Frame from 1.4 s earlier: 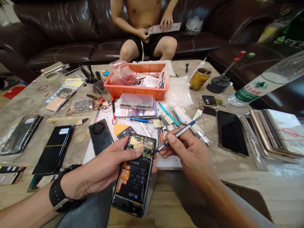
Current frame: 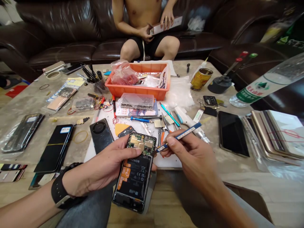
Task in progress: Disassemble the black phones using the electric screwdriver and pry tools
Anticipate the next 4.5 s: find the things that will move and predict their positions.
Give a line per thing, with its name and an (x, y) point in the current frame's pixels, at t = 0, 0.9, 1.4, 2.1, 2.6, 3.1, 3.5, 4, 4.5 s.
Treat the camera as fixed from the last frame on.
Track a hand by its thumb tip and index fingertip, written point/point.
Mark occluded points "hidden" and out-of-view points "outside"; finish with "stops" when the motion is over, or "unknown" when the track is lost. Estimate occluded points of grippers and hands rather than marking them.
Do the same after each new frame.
opened black phone body with battery: (135, 172) (135, 172) (135, 171) (135, 168) (135, 168) (135, 166) (136, 168) stops
blue-handled metal pry tool: (180, 136) (179, 137) (172, 136) (172, 139) (178, 136) (188, 137) (197, 142) (195, 169) (193, 168)
left hand: (147, 150)/(150, 139) (146, 151)/(149, 144) (140, 143)/(146, 141) (136, 136)/(149, 142) (140, 141)/(145, 141) (143, 145)/(146, 140) (146, 149)/(148, 143) (147, 151)/(152, 138) (147, 152)/(151, 136)
right hand: (166, 136)/(166, 139) (165, 135)/(166, 140) (163, 133)/(164, 142) (160, 135)/(164, 143) (169, 131)/(168, 136) (173, 132)/(169, 136) (173, 137)/(168, 138) (164, 147)/(157, 145) (162, 145)/(157, 140)

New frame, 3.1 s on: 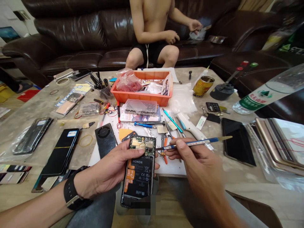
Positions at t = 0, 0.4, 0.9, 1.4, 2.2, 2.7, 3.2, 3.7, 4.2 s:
opened black phone body with battery: (139, 172) (139, 173) (140, 174) (140, 174) (141, 172) (141, 171) (142, 165) (141, 167) (137, 191)
blue-handled metal pry tool: (191, 144) (200, 150) (199, 177) (196, 176) (195, 172) (184, 177) (166, 177) (188, 155) (199, 142)
phone motherboard: (143, 146) (144, 148) (144, 149) (144, 149) (141, 146) (141, 146) (140, 143) (139, 143) (150, 161)
left hand: (147, 151)/(150, 146) (150, 155)/(152, 149) (151, 157)/(155, 143) (151, 158)/(155, 142) (149, 156)/(153, 142) (150, 156)/(152, 142) (150, 152)/(151, 141) (151, 151)/(152, 135) (152, 172)/(158, 149)
right hand: (176, 138)/(172, 142) (176, 144)/(171, 145) (167, 153)/(161, 151) (166, 152)/(160, 146) (165, 154)/(159, 151) (160, 156)/(154, 152) (153, 157)/(147, 147) (162, 145)/(157, 143) (171, 145)/(165, 147)

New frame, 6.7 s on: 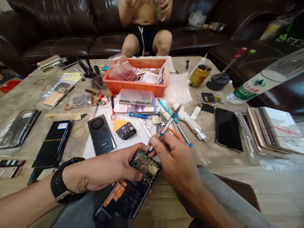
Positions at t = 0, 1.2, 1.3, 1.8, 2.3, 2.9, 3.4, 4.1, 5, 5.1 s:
opened black phone body with battery: (128, 191) (123, 187) (123, 187) (123, 189) (124, 190) (125, 185) (126, 168) (120, 163) (79, 142) (70, 140)
blue-handled metal pry tool: (165, 129) (170, 135) (169, 135) (160, 135) (159, 133) (167, 127) (138, 178) (143, 169) (183, 121) (180, 119)
phone motherboard: (145, 167) (141, 162) (141, 161) (141, 163) (142, 164) (144, 159) (131, 155) (129, 150) (154, 125) (153, 124)
left hand: (146, 183)/(155, 151) (141, 179)/(147, 156) (141, 179)/(148, 155) (140, 180)/(147, 159) (143, 145)/(152, 153) (139, 151)/(142, 147) (136, 140)/(135, 136) (128, 133)/(130, 132) (81, 124)/(77, 121) (72, 123)/(70, 120)
right hand: (151, 137)/(153, 149) (157, 137)/(153, 143) (157, 136)/(152, 143) (151, 134)/(151, 141) (149, 134)/(148, 144) (160, 141)/(154, 145) (143, 166)/(138, 162) (141, 157)/(138, 155) (162, 130)/(165, 128) (161, 129)/(163, 128)

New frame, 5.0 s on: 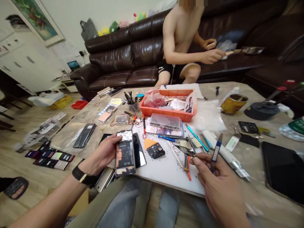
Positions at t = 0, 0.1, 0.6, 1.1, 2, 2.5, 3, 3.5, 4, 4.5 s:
opened black phone body with battery: (125, 153) (119, 150) (129, 155) (142, 156) (151, 160) stops
blue-handled metal pry tool: (216, 152) (212, 149) (206, 152) (202, 151) (201, 153) (202, 153) (203, 155) (205, 157) stops
phone motherboard: (184, 150) (183, 150) (180, 153) (177, 154) (177, 155) (177, 155) (178, 156) (182, 156) stops
black phone back cover with round camera ring: (139, 150) (139, 150) (139, 150) (139, 150) (133, 156) (131, 148) (131, 146) stops
left hand: (124, 138)/(123, 137) (117, 137)/(117, 135) (128, 132)/(129, 132) (141, 133)/(140, 133) (147, 138)/(145, 139) (140, 163)/(144, 153) (135, 164)/(143, 155) (131, 162)/(140, 156) (132, 162)/(140, 160) (128, 163)/(142, 160)
right hand: (193, 156)/(195, 155) (192, 156)/(193, 155) (188, 159)/(188, 156) (186, 159)/(185, 155) (186, 160)/(186, 157) (186, 160)/(186, 157) (187, 162)/(188, 158) (191, 164)/(189, 159) stops

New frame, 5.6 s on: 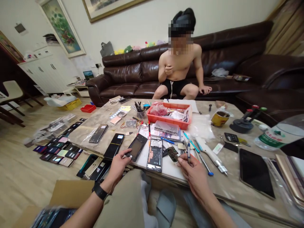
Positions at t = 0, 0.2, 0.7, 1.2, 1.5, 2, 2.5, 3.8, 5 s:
blue-handled metal pry tool: (189, 153) (188, 151) (184, 153) (182, 154) (189, 159) (198, 173) (198, 173) (187, 153) (182, 156)
phone motherboard: (172, 154) (173, 153) (170, 155) (166, 157) (170, 161) (171, 166) (171, 166) (174, 156) (173, 159)
left hand: (132, 156)/(131, 149) (133, 161)/(133, 155) (151, 153)/(149, 150) (162, 151)/(160, 155) (163, 159)/(164, 157) (164, 165)/(164, 159) (164, 165)/(164, 159) (153, 147)/(150, 148) (159, 141)/(158, 142)
right hand: (177, 157)/(180, 157) (178, 156)/(181, 156) (175, 158)/(177, 160) (175, 161)/(173, 162) (176, 163)/(174, 161) (182, 169)/(180, 165) (182, 168)/(179, 165) (178, 157)/(179, 164) (178, 161)/(179, 165)

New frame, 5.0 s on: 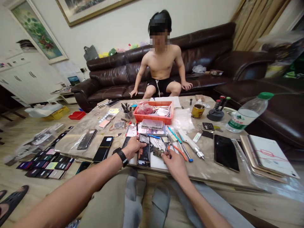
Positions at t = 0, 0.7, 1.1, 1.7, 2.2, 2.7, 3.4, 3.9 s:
opened black phone body with battery: (144, 151) (106, 171) (91, 193) (97, 181) (105, 176) (103, 171) (102, 178) (101, 184)
blue-handled metal pry tool: (166, 149) (154, 146) (156, 147) (150, 140) (153, 141) (153, 141) (153, 140) (140, 163)
phone motherboard: (158, 153) (145, 156) stops
small black motherboard cover plate: (153, 148) (153, 148) (153, 148) (151, 148) (154, 149) (154, 148) (151, 146) (138, 170)
left hand: (146, 138)/(146, 139) (119, 155)/(118, 154) (115, 171)/(116, 166) (117, 165)/(123, 160) (120, 167)/(126, 163) (118, 166)/(124, 161) (118, 164)/(125, 163) (123, 170)/(127, 165)
right hand: (164, 154)/(165, 158) (150, 153)/(154, 158) (152, 152)/(157, 155) (147, 142)/(151, 143) (151, 147)/(156, 144) (149, 148)/(154, 142) (146, 142)/(153, 145) (132, 167)/(137, 170)

